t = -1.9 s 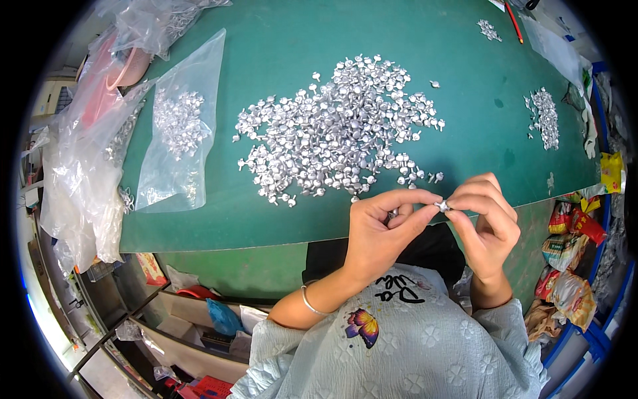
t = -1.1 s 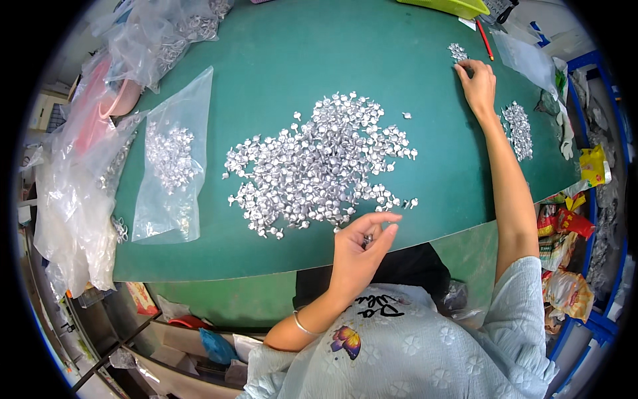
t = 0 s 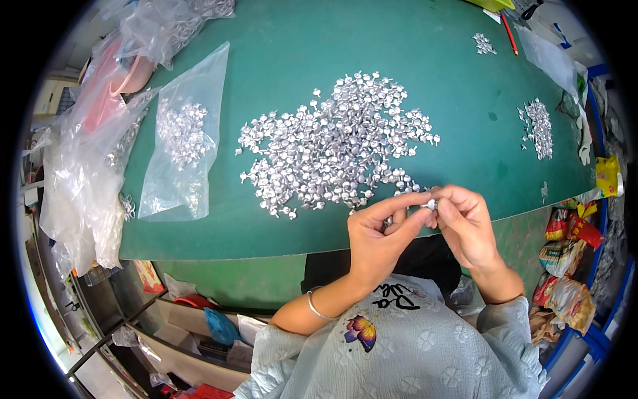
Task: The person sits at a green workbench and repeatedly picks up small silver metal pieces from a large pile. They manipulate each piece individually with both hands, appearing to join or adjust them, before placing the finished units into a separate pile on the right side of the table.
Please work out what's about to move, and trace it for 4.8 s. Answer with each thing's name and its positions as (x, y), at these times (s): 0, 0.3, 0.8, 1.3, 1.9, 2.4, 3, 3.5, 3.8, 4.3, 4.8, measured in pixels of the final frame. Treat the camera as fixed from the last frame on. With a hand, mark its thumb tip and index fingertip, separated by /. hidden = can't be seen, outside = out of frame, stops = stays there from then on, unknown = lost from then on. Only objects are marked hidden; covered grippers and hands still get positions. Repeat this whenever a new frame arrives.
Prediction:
small silver metal piece: (436, 139) (436, 139) (436, 139) (434, 140) (436, 210) (436, 220) hidden hidden hidden hidden hidden
small silver metal piece: hidden hidden hidden hidden hidden hidden (451, 204) (447, 211) (439, 224) stops
handful of silver metal pieces: (388, 220) (389, 226) (390, 225) (401, 220) (396, 226) (397, 230) (409, 222) (401, 221) (405, 230) (403, 236) (396, 218)
left hand: (424, 213)/(425, 192) (426, 218)/(428, 198) (423, 216)/(426, 202) (402, 199)/(415, 197) (427, 223)/(429, 208) (428, 227)/(431, 214) (417, 230)/(428, 191) (415, 227)/(427, 199) (430, 233)/(434, 214) (430, 239)/(433, 226) (410, 217)/(422, 205)
right hand: (444, 200)/(426, 204) (444, 209)/(431, 208) (439, 214)/(444, 208) (444, 144)/(445, 137) (436, 218)/(446, 208) (438, 225)/(447, 215) (458, 204)/(448, 201) (454, 209)/(444, 207) (442, 228)/(441, 221) (439, 237)/(448, 227) (441, 232)/(447, 224)

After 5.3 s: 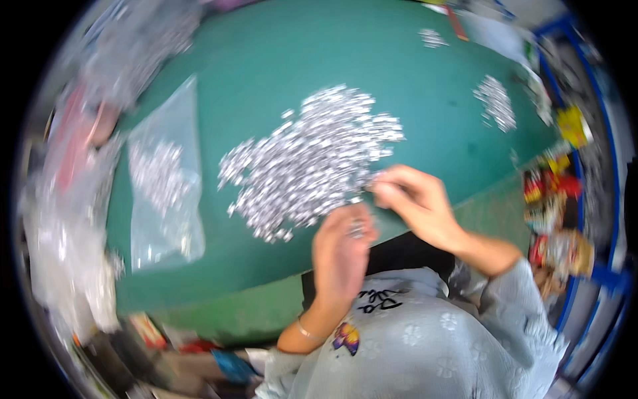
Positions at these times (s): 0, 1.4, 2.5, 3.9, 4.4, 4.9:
left hand: (345, 222)/(356, 214) (459, 367)/(462, 352) (385, 270)/(399, 265) unknown
right hand: (375, 191)/(368, 187) (127, 311)/(123, 303) (389, 177)/(385, 161) (366, 158)/(360, 148) (365, 177)/(361, 166) (366, 184)/(363, 173)

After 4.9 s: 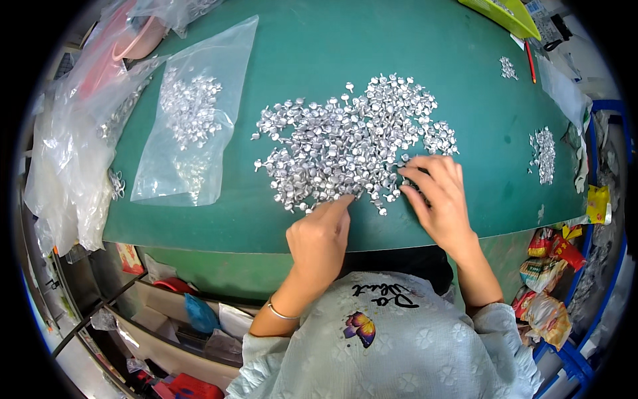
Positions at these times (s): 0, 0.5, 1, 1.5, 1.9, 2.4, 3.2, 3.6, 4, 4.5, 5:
small silver metal piece: hidden (381, 211) (410, 220) (418, 229) (423, 240) (405, 243) hidden hidden hidden hidden hidden
small silver metal piece: hidden hidden hidden hidden hidden hidden (420, 215) (422, 228) (424, 234) (427, 241) (520, 155)
handful of silver metal pieces: hidden hidden (367, 231) (376, 233) (381, 239) (395, 248) (385, 231) (389, 236) (391, 242) (398, 246) (394, 239)
left hand: (343, 211)/(349, 199) (379, 217)/(380, 204) (400, 226)/(404, 214) (408, 232)/(412, 224) (414, 241)/(416, 234) (404, 226)/(405, 233) (409, 233)/(412, 213) (417, 238)/(419, 221) (418, 242)/(422, 224) (421, 250)/(429, 231) (421, 231)/(428, 233)
right hand: (408, 187)/(409, 175) (414, 183)/(415, 176) (421, 226)/(419, 217) (420, 240)/(425, 228) (427, 240)/(428, 236) (451, 193)/(453, 182) (426, 212)/(426, 212) (423, 222)/(428, 220) (424, 235)/(435, 228) (426, 246)/(437, 237) (521, 160)/(522, 162)

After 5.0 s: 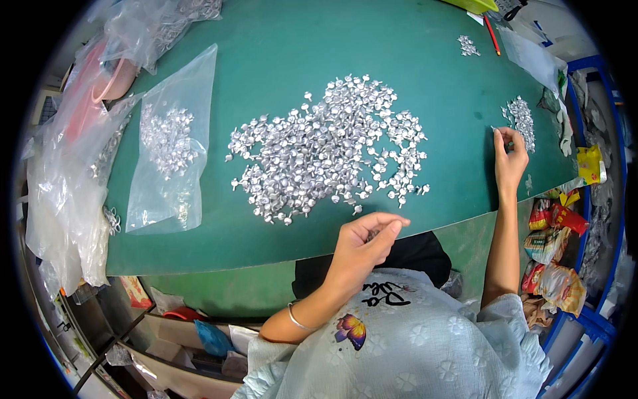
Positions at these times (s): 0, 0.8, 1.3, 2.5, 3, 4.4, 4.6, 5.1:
small silver metal piece: hidden hidden hidden hidden hidden (404, 217) (408, 228) (396, 231)
handful of silver metal pieces: (373, 234) hidden hidden hidden hidden (373, 222) (381, 225) (386, 240)
left hand: (397, 223)/(406, 223) (390, 212)/(392, 196) (382, 217)/(392, 207) (373, 213)/(386, 210) (373, 213)/(385, 206) (394, 215)/(397, 209) (398, 221)/(401, 223) (390, 220)/(401, 216)
right hand: (496, 135)/(498, 136) (396, 210)/(382, 186) (411, 142)/(410, 132) (414, 196)/(409, 184) (395, 146)/(391, 137) (405, 222)/(409, 210) (408, 224)/(410, 222) (425, 159)/(428, 153)

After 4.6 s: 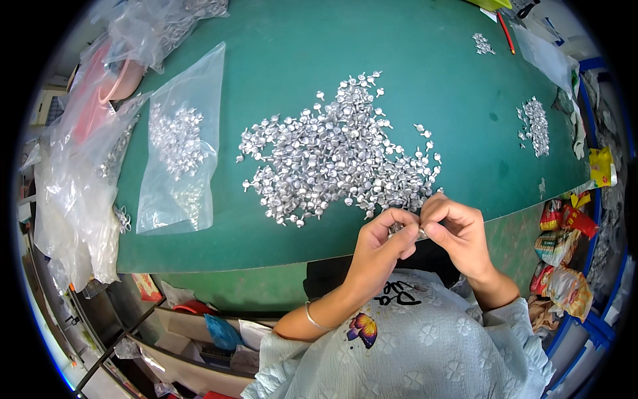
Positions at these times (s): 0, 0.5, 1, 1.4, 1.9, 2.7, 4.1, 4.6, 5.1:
small silver metal piece: hidden (435, 158) (426, 213) (427, 224) (431, 229) (467, 236) (484, 248) stops
handful of silver metal pieces: (395, 229) (399, 244) (395, 229) (395, 236) (398, 238) (428, 238) (438, 251) stops
left hand: (412, 225)/(415, 227) (404, 225)/(415, 220) (422, 226)/(422, 206) (420, 231)/(423, 217) (424, 234)/(426, 221) (456, 242)/(460, 232) (466, 255)/(473, 248) stops
right hand: (422, 229)/(424, 226) (440, 160)/(443, 154) (427, 216)/(432, 210) (425, 231)/(434, 218) (426, 238)/(439, 224) (453, 246)/(471, 233) (484, 247)/(487, 239) stops

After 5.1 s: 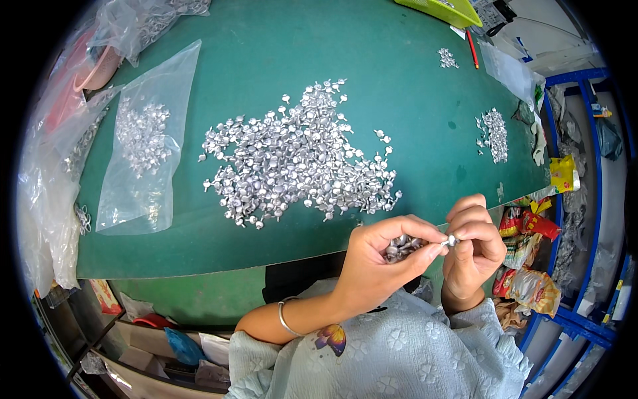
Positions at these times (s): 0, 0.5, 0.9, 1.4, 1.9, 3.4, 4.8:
small silver metal piece: (451, 240) (450, 240) (450, 240) (452, 241) (461, 251) (443, 189) hidden
handful of silver metal pieces: (402, 248) (401, 248) (401, 248) (404, 248) (413, 259) (376, 231) (346, 231)
left hand: (431, 250)/(439, 243) (431, 248)/(439, 243) (431, 248)/(439, 241) (433, 249)/(440, 243) (440, 261)/(448, 253) (402, 231)/(410, 223) (364, 225)/(373, 219)
right hand: (452, 240)/(452, 231) (448, 239)/(451, 230) (447, 239)/(452, 231) (451, 240)/(454, 231) (466, 253)/(464, 239) (450, 189)/(451, 185) (410, 154)/(413, 151)

